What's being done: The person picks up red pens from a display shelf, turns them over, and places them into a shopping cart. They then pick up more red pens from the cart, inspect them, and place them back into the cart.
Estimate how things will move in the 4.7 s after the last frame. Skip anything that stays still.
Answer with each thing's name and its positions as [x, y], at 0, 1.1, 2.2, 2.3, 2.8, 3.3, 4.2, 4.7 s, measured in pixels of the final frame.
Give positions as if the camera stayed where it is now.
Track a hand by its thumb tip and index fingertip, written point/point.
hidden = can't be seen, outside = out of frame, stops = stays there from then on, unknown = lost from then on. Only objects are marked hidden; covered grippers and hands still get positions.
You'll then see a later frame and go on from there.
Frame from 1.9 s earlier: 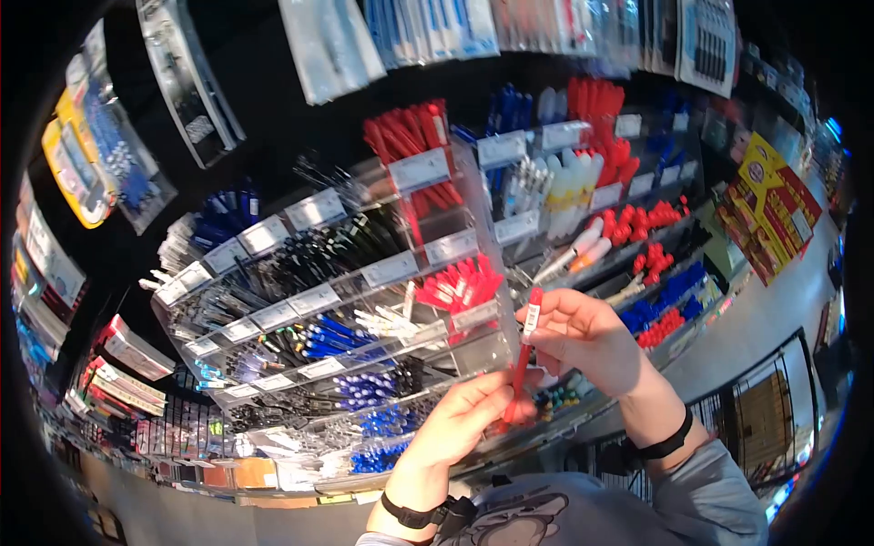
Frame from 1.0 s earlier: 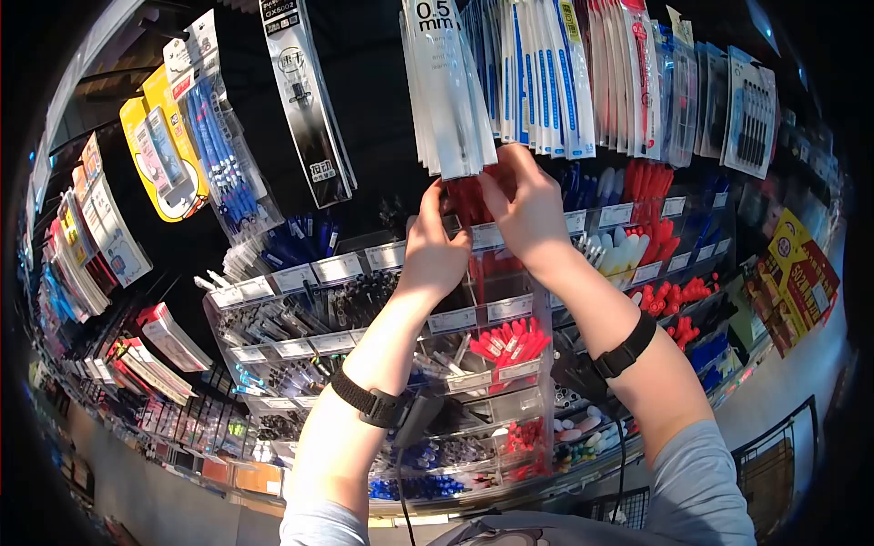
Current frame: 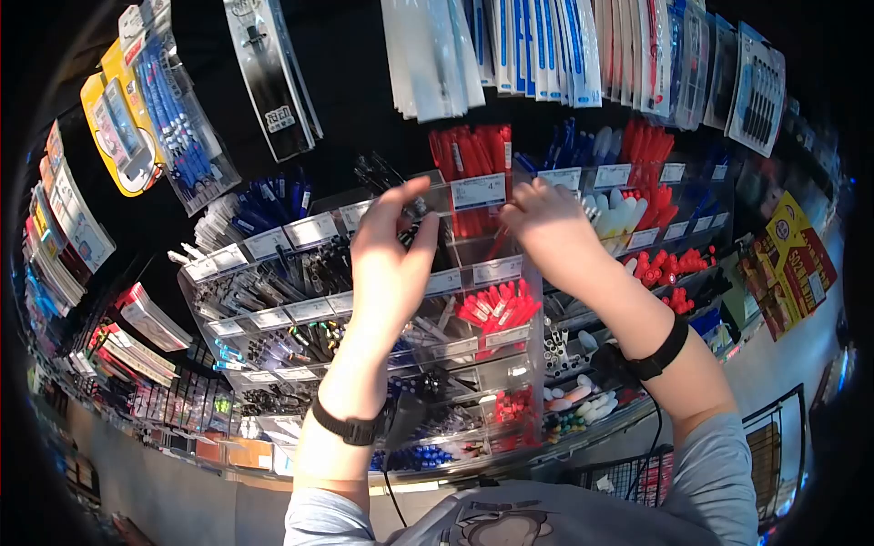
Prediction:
red gel pen with clear cap: [497, 242] [486, 405] [422, 424] [402, 410] [398, 411] [401, 415] stops
left hand: [429, 220]/[420, 184] [426, 432]/[419, 408] [430, 455]/[432, 443] [402, 435]/[397, 417] [385, 433]/[379, 415] [388, 438]/[380, 419] unknown
right hand: [523, 227]/[517, 217] [539, 422]/[548, 405] [465, 465]/[463, 421] [453, 468]/[453, 427] [455, 431]/[449, 413] [461, 434]/[454, 413] [461, 440]/[455, 421] [460, 445]/[454, 423]

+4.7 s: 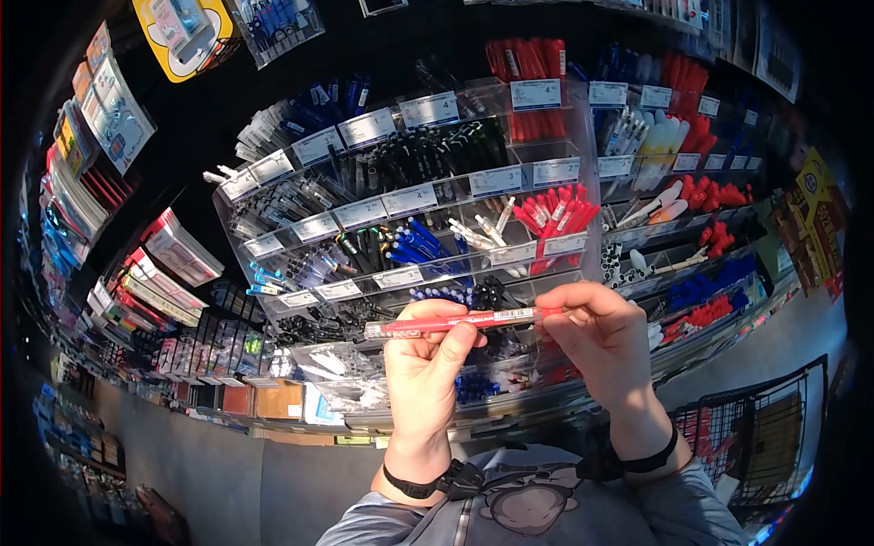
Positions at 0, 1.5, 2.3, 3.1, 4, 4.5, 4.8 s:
red gel pen with clear cap: [464, 321] [502, 307] [479, 302] [555, 298] [517, 133] [523, 143] [523, 143]
left hand: [467, 327]/[457, 307] [474, 317]/[452, 282] [471, 312]/[453, 283] [533, 326]/[540, 302] [485, 303]/[474, 280] [511, 314]/[505, 291] [552, 331]/[554, 308]
right hand: [548, 320]/[539, 297] [573, 308]/[567, 286] [548, 312]/[546, 297] [549, 314]/[548, 284] [514, 142]/[528, 138] [617, 158]/[615, 156] [674, 269]/[659, 256]

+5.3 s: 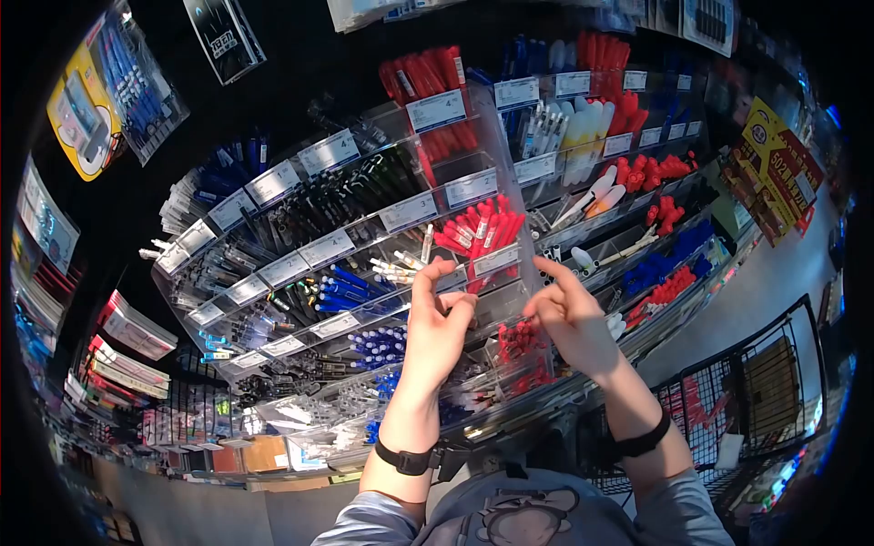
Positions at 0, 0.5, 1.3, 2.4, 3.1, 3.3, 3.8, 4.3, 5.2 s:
left hand: [468, 301]/[452, 266] [479, 276]/[463, 240] [469, 248]/[453, 227] [473, 263]/[447, 231] [606, 330]/[610, 326] [681, 338]/[680, 340] [715, 395]/[713, 394] [724, 408]/[720, 410] [717, 412]/[713, 414]
right hand: [542, 304]/[537, 264] [508, 274]/[528, 233] [504, 263]/[510, 223] [487, 265]/[509, 216] [648, 370]/[651, 366] [693, 387]/[693, 383] [737, 435]/[739, 436] [727, 410]/[725, 415] [721, 417]/[720, 421]

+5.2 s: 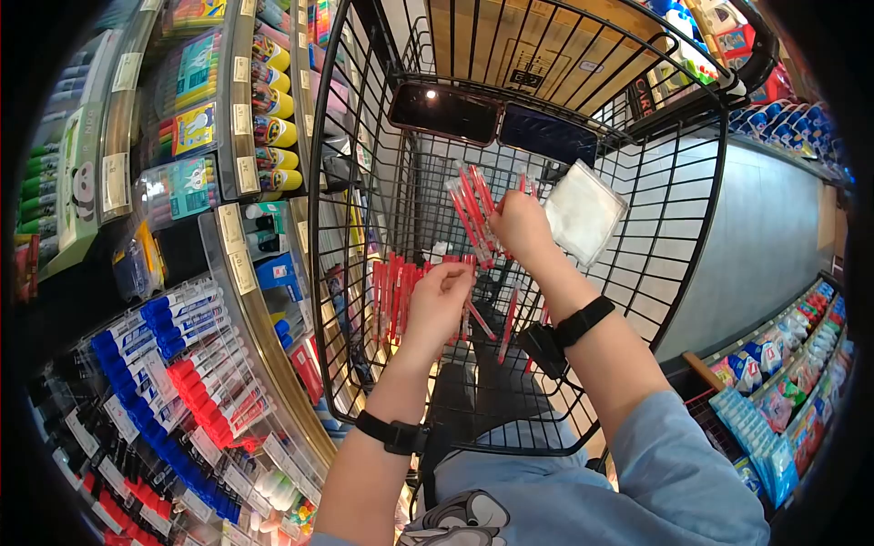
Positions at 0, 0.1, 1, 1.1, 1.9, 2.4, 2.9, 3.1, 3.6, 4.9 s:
red gel pen with clear cap: [468, 218] [468, 219] [409, 290] [405, 298] [370, 339] [373, 351] [370, 353] [371, 350] [410, 331] [333, 404]
red gel pen with clear cap: hidden hidden [465, 212] [465, 212] [465, 212] [465, 212] [465, 212] [465, 212] [463, 213] [352, 375]
left hand: [468, 276]/[469, 271] [470, 274]/[473, 268] [409, 293]/[416, 266] [405, 302]/[414, 270] [372, 344]/[360, 317] [350, 361]/[352, 332] [349, 362]/[353, 339] [347, 356]/[356, 336] [397, 321]/[407, 315] [297, 394]/[296, 359]
right hand: [496, 214]/[505, 212] [498, 216]/[506, 215] [462, 244]/[466, 244] [455, 242]/[459, 245] [451, 290]/[449, 305] [455, 304]/[462, 322] [450, 309]/[460, 329] [451, 311]/[460, 332] [472, 243]/[478, 230] [457, 383]/[444, 370]

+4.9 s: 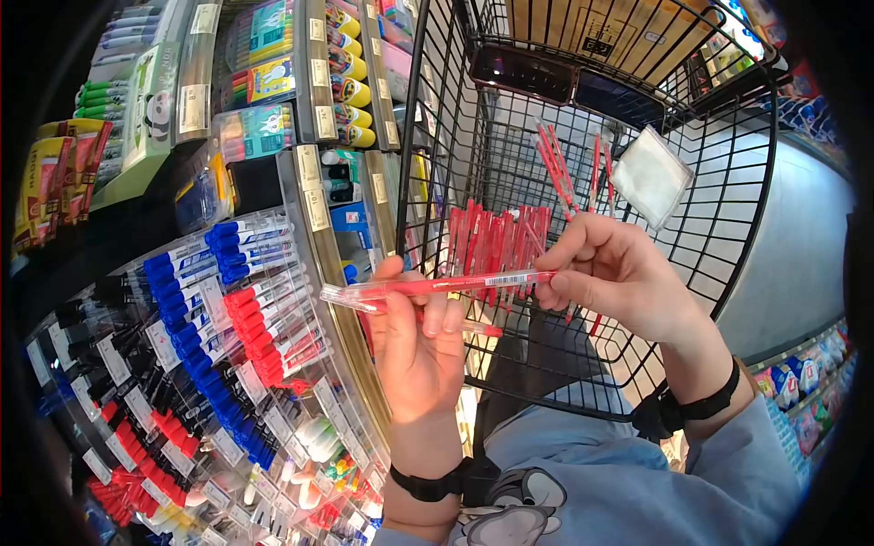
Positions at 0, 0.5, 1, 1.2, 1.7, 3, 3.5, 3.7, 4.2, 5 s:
red gel pen with clear cap: [417, 313] [432, 328] [435, 321] [453, 300] [484, 294] [434, 319] [440, 309] [454, 302] hidden hidden
red gel pen with clear cap: [440, 285] [448, 290] [445, 289] [458, 282] [484, 278] [409, 296] [412, 286] [430, 284] hidden hidden
red gel pen with clear cap: [552, 169] [552, 169] [552, 169] [552, 169] [543, 174] [485, 276] [487, 271] [479, 266] [467, 292] hidden
red gel pen with clear cap: [561, 164] [561, 164] [561, 164] [561, 164] [561, 164] [561, 164] [561, 164] [561, 164] [559, 157] [468, 272]
left hand: [382, 294]/[387, 257] [432, 306]/[431, 278] [425, 301]/[434, 277] [430, 275]/[452, 275] [479, 268]/[494, 264] [415, 290]/[429, 262] [415, 283]/[432, 257] [423, 273]/[443, 246] [470, 272]/[480, 256] [431, 271]/[445, 249]
right hand: [558, 282]/[544, 270] [561, 287]/[548, 278] [554, 292]/[541, 283] [548, 294]/[549, 277] [557, 188]/[562, 180] [576, 289]/[565, 268] [581, 282]/[565, 263] [564, 295]/[555, 277] [563, 197]/[568, 190] [538, 307]/[532, 307]

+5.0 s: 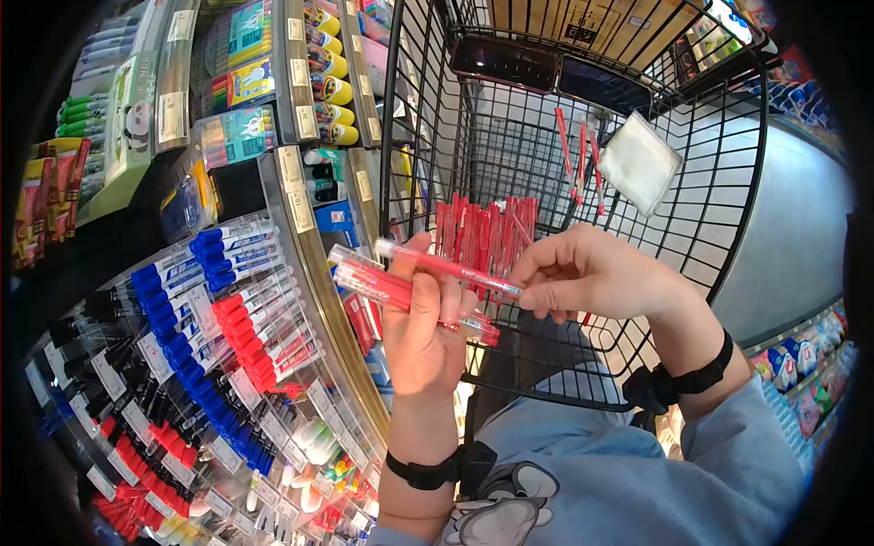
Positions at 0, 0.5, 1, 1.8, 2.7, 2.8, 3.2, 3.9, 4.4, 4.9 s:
red gel pen with clear cap: [451, 269] [433, 290] [433, 295] [451, 287] hidden hidden hidden hidden hidden hidden
red gel pen with clear cap: [582, 160] [582, 160] [582, 160] [581, 152] [428, 304] [429, 306] [438, 320] [433, 316] [434, 323] [418, 319]
left hand: [413, 270]/[427, 246] [381, 294]/[385, 274] [379, 295]/[394, 273] [435, 265]/[445, 255] [343, 313]/[348, 289] [343, 317]/[351, 294] [338, 330]/[368, 315] [326, 327]/[366, 319] [356, 294]/[391, 292] [396, 283]/[414, 299]
right hand: [525, 302]/[520, 302] [531, 293]/[524, 277] [530, 304]/[523, 286] [581, 181]/[589, 185] [526, 287]/[519, 268] [526, 285]/[519, 272] [529, 282]/[522, 281] [529, 280]/[523, 288] [511, 328]/[511, 321] [602, 205]/[606, 203]

